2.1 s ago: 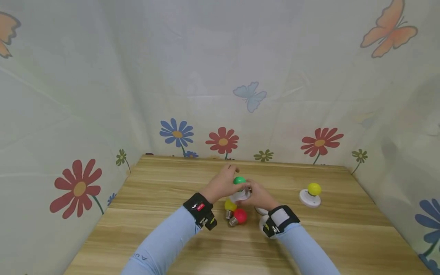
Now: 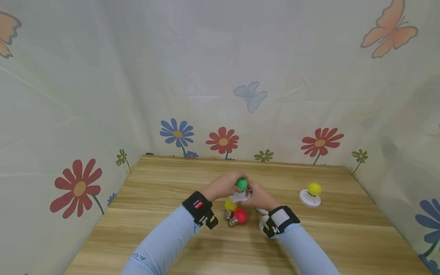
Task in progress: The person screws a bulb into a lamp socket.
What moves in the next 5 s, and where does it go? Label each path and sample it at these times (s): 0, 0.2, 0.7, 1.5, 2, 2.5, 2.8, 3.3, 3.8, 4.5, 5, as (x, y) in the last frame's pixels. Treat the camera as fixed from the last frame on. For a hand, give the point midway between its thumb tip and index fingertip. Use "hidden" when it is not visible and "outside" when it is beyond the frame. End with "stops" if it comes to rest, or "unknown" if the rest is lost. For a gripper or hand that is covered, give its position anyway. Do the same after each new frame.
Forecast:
green light bulb: (242, 184) (241, 180) (241, 182) (241, 182) (242, 182) (243, 183) (244, 183) (262, 168) (286, 181) stops
white lamp socket: (241, 196) (241, 195) (241, 196) (241, 196) (242, 195) (241, 193) (242, 193) (259, 177) (281, 188) (284, 192) (284, 192)
left hand: (248, 184) (247, 180) (247, 183) (247, 184) (247, 183) (224, 166) (204, 187) (202, 189) (204, 190) (206, 191) (208, 193)
right hand: (239, 192) (239, 192) (239, 193) (239, 193) (239, 192) (241, 190) (242, 192) (259, 175) (283, 185) (286, 163) (256, 199)

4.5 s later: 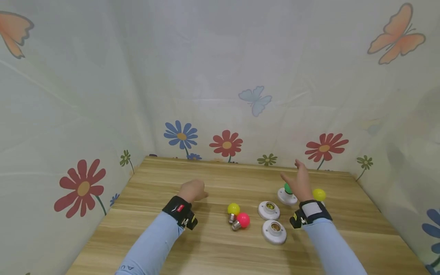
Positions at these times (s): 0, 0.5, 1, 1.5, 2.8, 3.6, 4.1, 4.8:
white lamp socket: (274, 231) (274, 231) (274, 231) (273, 231) (249, 185) (256, 190) (249, 192) (246, 193)
red light bulb: (242, 221) (242, 221) (242, 221) (242, 221) (242, 221) (246, 185) (246, 179) (245, 178)
left hand: (209, 194) (211, 196) (210, 197) (211, 197) (243, 203) (255, 185) (252, 176) (252, 177)
right hand: (290, 167) (259, 203) (270, 217) (273, 229) (250, 184) (250, 185) (244, 187) (243, 187)

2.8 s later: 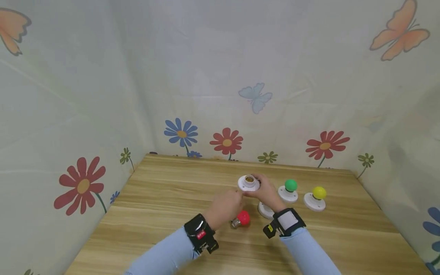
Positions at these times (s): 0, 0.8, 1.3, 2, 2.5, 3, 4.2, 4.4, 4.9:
white lamp socket: (249, 183) (254, 187) (247, 189) stops
red light bulb: (243, 218) (246, 183) (246, 177) stops
left hand: (243, 201) (255, 183) (252, 174) (252, 175) (252, 173) (251, 176) (250, 175) (249, 175) (251, 170)

